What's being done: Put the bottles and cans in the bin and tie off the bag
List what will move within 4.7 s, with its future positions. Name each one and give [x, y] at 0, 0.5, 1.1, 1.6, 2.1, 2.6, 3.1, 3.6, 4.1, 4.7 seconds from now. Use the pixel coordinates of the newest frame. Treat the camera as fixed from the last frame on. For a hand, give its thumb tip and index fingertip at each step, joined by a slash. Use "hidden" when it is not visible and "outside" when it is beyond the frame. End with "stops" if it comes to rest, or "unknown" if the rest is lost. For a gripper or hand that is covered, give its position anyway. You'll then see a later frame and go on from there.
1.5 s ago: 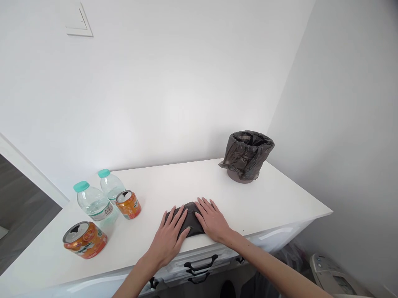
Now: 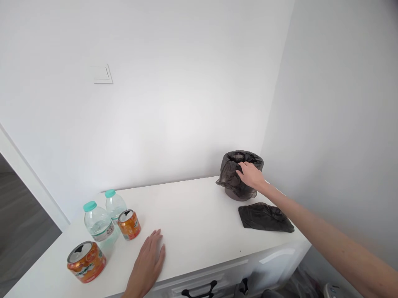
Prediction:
brown plastic waste bin: [241, 180] [204, 204] [202, 212] stops
black trash bag: [239, 172] [201, 196] [199, 198] stops
clear bottle with teal cap: [116, 207] [116, 207] [116, 207] [129, 175] [194, 180] [197, 190] [192, 193] stops
clear bottle with teal cap: [99, 224] [99, 224] [99, 224] [99, 224] [99, 224] [99, 224] [99, 224] [95, 228] [221, 171] hidden
left hand: [163, 249]/[163, 236] [160, 250]/[163, 239] [109, 200]/[108, 190] [128, 172]/[124, 164] [201, 171]/[199, 168] [199, 181]/[197, 184] [85, 211]/[83, 205] [95, 208]/[97, 204] [191, 170]/[191, 156] [147, 200]/[145, 189]
right hand: [238, 170]/[237, 166] [207, 196]/[206, 194] [228, 221]/[227, 225] [228, 218]/[227, 225] [229, 218]/[229, 225] [228, 219]/[228, 226] [228, 222]/[228, 228] stops

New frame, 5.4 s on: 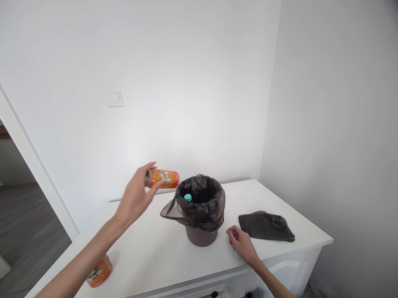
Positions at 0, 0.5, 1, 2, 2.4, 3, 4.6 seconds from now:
black trash bag: [199, 205] [199, 205] [199, 205] [201, 205] [201, 211] [195, 198] [200, 214]
orange soda can: [162, 179] [204, 199] [204, 199] hidden hidden hidden hidden
orange soda can: [99, 272] [99, 272] [110, 237] [198, 201] [198, 201] hidden hidden
left hand: [162, 181]/[157, 166] [145, 214]/[145, 200] [116, 230]/[108, 215] [186, 192]/[179, 199] [174, 200]/[169, 207] [171, 180]/[170, 176] [177, 205]/[178, 201]
right hand: [227, 230]/[227, 236] [228, 230]/[228, 236] [228, 231]/[228, 237] [228, 200]/[221, 206] [224, 193]/[226, 191] [220, 165]/[222, 156] [222, 233]/[223, 223]

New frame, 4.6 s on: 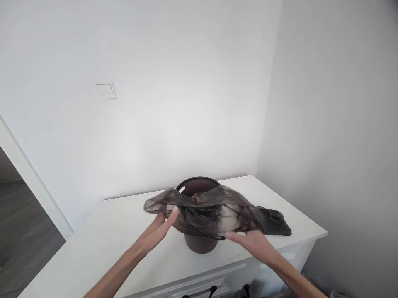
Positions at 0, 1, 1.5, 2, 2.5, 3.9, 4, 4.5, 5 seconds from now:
black trash bag: [200, 212] [199, 199] [202, 192] [202, 197] [200, 197] [202, 199] [198, 198] [206, 175] [250, 175]
left hand: [177, 203]/[178, 199] [203, 165]/[206, 175] [205, 188]/[203, 181] [194, 184]/[198, 191] [194, 178]/[206, 193] [194, 167]/[192, 178] [198, 165]/[196, 176] [173, 179]/[173, 177] [201, 225]/[198, 219]
right hand: [224, 230]/[224, 220] [187, 185]/[186, 186] [194, 167]/[196, 175] [212, 187]/[205, 187] [205, 175]/[199, 174] [216, 196]/[209, 193] [204, 194]/[202, 190] [220, 141]/[219, 147] [253, 154]/[253, 160]

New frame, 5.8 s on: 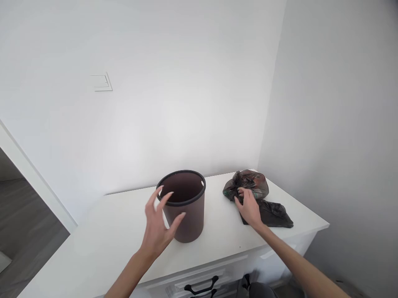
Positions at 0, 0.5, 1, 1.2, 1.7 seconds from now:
left hand: [178, 212]/[170, 195] [159, 244]/[153, 231] stops
right hand: [235, 197]/[237, 192] [232, 221]/[230, 228] stops

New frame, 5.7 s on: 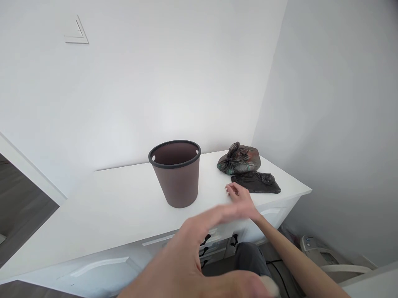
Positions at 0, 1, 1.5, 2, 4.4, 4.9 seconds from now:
spare black trash bag: [256, 182] [236, 238] [215, 202] [206, 202] [156, 92] [184, 151]
right hand: [230, 186]/[228, 189] [238, 192]/[240, 198] [215, 210]/[221, 214] [230, 194]/[237, 202] unknown

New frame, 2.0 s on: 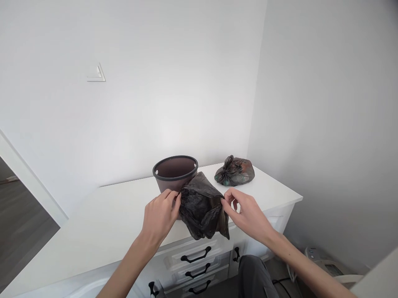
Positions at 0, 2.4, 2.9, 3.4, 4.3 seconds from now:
spare black trash bag: [203, 207] [170, 139] [184, 167] [172, 163] [177, 169]
left hand: [179, 196]/[178, 204] [144, 148]/[136, 123] [171, 163]/[170, 167] [159, 156]/[160, 152] [191, 160]/[180, 168]

